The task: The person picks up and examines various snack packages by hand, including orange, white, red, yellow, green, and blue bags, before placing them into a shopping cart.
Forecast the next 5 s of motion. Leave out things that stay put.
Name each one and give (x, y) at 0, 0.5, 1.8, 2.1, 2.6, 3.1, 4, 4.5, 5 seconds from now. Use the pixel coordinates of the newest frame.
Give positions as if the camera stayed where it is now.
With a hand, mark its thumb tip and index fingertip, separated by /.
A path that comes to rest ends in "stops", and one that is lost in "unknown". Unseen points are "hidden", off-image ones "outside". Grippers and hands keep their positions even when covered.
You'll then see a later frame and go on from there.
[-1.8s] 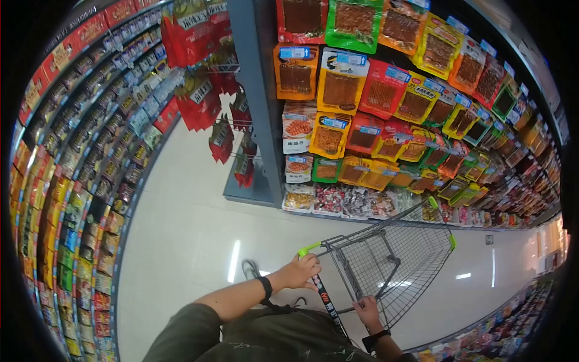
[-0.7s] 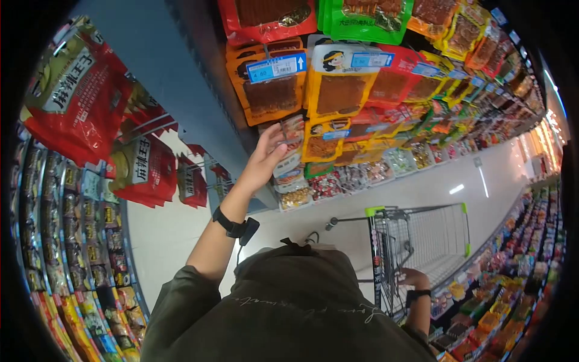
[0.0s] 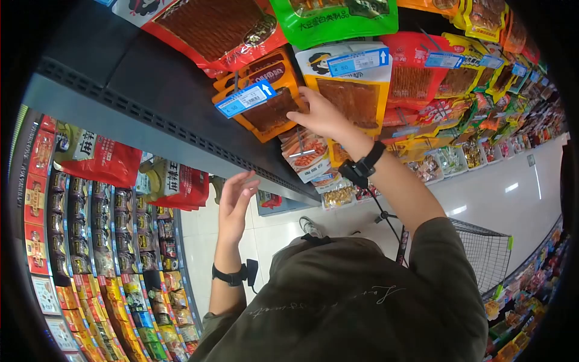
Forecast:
orange snack pack: (265, 104) (264, 129) (454, 243) (460, 269) (437, 258) stops
orange snack pack: hidden (255, 70) (290, 102) (287, 106) (263, 143) (262, 182) (445, 215) (462, 273) hidden
orange snack pack: hidden hidden hidden hidden (269, 86) (269, 86) (269, 86) (276, 92) (283, 115)
left hand: (247, 189)/(248, 173) (249, 180)/(247, 163) (293, 113)/(277, 107) (282, 122)/(272, 109) (255, 145)/(275, 136) (277, 187)/(309, 193) (284, 122)/(267, 109) (295, 104)/(259, 89) (266, 118)/(255, 115)
right hand: (290, 113)/(299, 90) (278, 128)/(277, 118) (453, 235)/(437, 204) (454, 255)/(446, 241) (458, 239)/(453, 230) (353, 205)/(349, 184) (446, 224)/(453, 203) (465, 252)/(464, 235) (465, 225)/(456, 213)

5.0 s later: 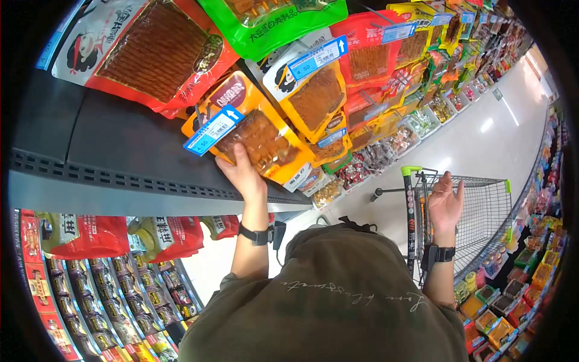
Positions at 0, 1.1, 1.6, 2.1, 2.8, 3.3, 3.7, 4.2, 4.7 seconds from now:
orange snack pack: (253, 134) (408, 191) (469, 201) (493, 244) hidden hidden hidden hidden hidden
orange snack pack: hidden (238, 112) (238, 112) (240, 127) (283, 170) (345, 186) (409, 175) (431, 177) (474, 212)
left hand: (238, 143)/(226, 143) (273, 141)/(283, 139) (241, 129)/(249, 127) (244, 148)/(258, 143) (291, 194)/(295, 195) (355, 206)/(379, 238) (263, 148)/(278, 138) (220, 126)/(239, 120) (230, 120)/(250, 118)
right hand: (462, 181)/(450, 173) (431, 198)/(429, 180) (490, 214)/(490, 195) (483, 221)/(485, 205) (443, 167)/(415, 178) (364, 206)/(359, 186) (415, 196)/(417, 182) (440, 191)/(435, 174) (467, 204)/(462, 185)

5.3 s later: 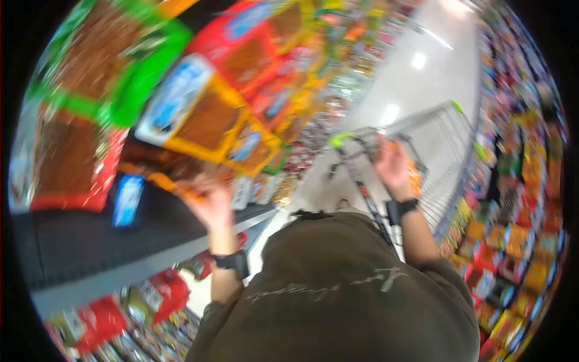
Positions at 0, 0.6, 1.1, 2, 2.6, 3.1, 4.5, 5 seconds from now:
wire shopping cart with green corners: (416, 163) (416, 163) (416, 163) (416, 163) (416, 163) (416, 163) (433, 150) (431, 135)
orange snack pack: (167, 181) (178, 212) (236, 161) (249, 151) (273, 163) (341, 189) (408, 141) (408, 141)
left hand: (177, 190)/(180, 187) (212, 234)/(213, 213) (242, 236)/(227, 202) (241, 187)/(244, 162) (253, 202)/(256, 177) (290, 210)/(299, 190) (224, 170)/(207, 166) (198, 132)/(172, 138)
right hand: (398, 140)/(381, 135) (260, 215)/(247, 200) (251, 179)/(244, 157) (293, 172)/(297, 139) (301, 190)/(295, 177) (365, 200)/(358, 194) (408, 191)/(403, 171) (419, 169)/(414, 165)

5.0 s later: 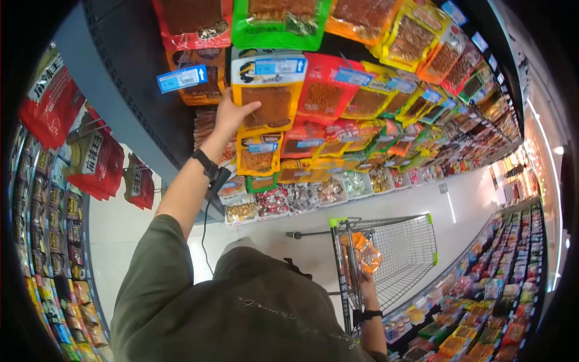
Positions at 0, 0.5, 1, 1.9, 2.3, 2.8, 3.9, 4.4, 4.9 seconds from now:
white and yellow snack pack: (267, 95) (273, 99) (267, 109) (288, 154) (299, 168) (302, 166) (398, 212) (385, 225) (397, 235)
white and yellow snack pack: hidden hidden hidden hidden hidden hidden (299, 170) (326, 189) (352, 196)
left hand: (258, 103)/(239, 88) (265, 111)/(260, 97) (252, 117)/(248, 107) (271, 159)/(278, 140) (275, 173)/(284, 154) (268, 181)/(282, 160) (273, 170)/(283, 157) (305, 193)/(310, 177) (344, 220)/(344, 202)
right hand: (358, 276)/(357, 270) (381, 246)/(391, 235) (281, 126)/(298, 108) (304, 156)/(320, 146) (307, 186)/(331, 172) (299, 198)/(329, 174) (397, 213)/(379, 185) (404, 231)/(399, 223) (398, 256)/(400, 245)

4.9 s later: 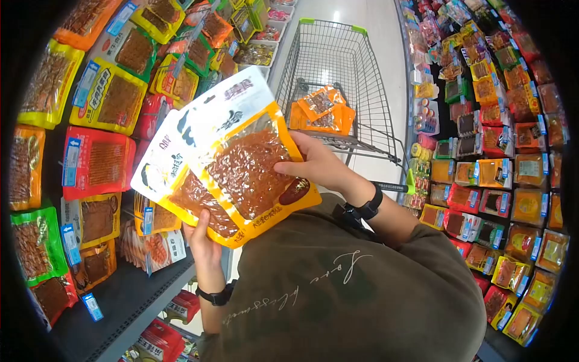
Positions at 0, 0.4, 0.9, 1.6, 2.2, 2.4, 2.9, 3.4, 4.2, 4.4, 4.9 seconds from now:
white and yellow snack pack: (246, 156) (258, 145) (327, 76) (312, 113) stops
white and yellow snack pack: (185, 186) (192, 184) (201, 180) (182, 176) (260, 94) (302, 75) hidden hidden hidden hidden hidden
white and yellow snack pack: hidden hidden hidden hidden (161, 195) (160, 197) (173, 188) (180, 180) (204, 136) (247, 117) (331, 86)
white and yellow snack pack: hidden hidden hidden hidden hidden hidden hidden (146, 202) (134, 231) (139, 230) (124, 267)
white and yellow snack pack: hidden hidden hidden hidden (113, 171) (110, 176) (109, 182) (120, 214) (93, 258) (94, 249) (124, 296)
left hand: (205, 211)/(192, 193) (219, 200)/(203, 186) (211, 208)/(192, 193) (185, 212)/(172, 191) (167, 217)/(156, 200) (168, 217)/(153, 199) (180, 212)/(162, 191) (161, 230)/(159, 210) (129, 256)/(122, 243) (131, 253)/(126, 237) (124, 282)/(128, 263)
right hand: (277, 168)/(272, 145) (290, 143)/(280, 126) (338, 82)/(335, 77) (218, 193)/(208, 168) (284, 98)/(287, 79) (321, 78)/(328, 68) (220, 192)/(211, 154) (206, 182)/(203, 158) (229, 145)/(227, 123) (264, 108)/(260, 101) (338, 88)/(331, 89)

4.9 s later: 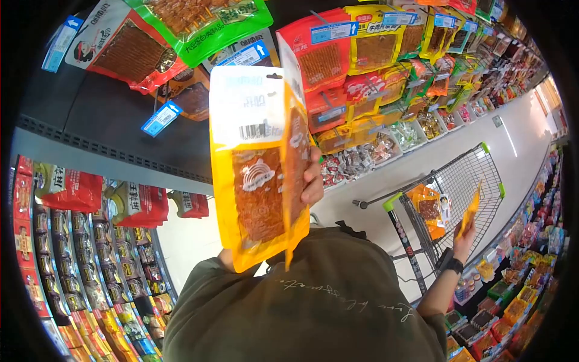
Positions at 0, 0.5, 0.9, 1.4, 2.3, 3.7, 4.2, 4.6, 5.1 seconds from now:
white and yellow snack pack: (470, 213) (466, 204) (459, 191) (459, 191) hidden hidden hidden hidden hidden
white and yellow snack pack: (294, 154) (362, 161) (377, 163) (405, 161) (481, 211) hidden hidden hidden hidden
white and yellow snack pack: hidden hidden hidden (339, 151) (368, 166) (430, 181) (454, 180) (451, 178) (469, 217)
white and yellow snack pack: (249, 167) (305, 112) (318, 112) (315, 104) (352, 81) (351, 131) (356, 140) (367, 157) (398, 175)
left hand: (267, 159)/(309, 159) (327, 151)/(332, 144) (343, 157)/(347, 149) (336, 151)/(341, 142) (337, 146)/(343, 139) (334, 143)/(338, 131) (335, 162)/(330, 136) (342, 168)/(344, 146) (383, 183)/(371, 155)
right hand: (472, 219)/(468, 215) (428, 190)/(428, 177) (399, 190)/(401, 181) (433, 193)/(424, 185) (489, 228)/(488, 220) (456, 198)/(451, 183) (478, 200)/(470, 189) (477, 196)/(468, 188) (433, 205)/(421, 188)

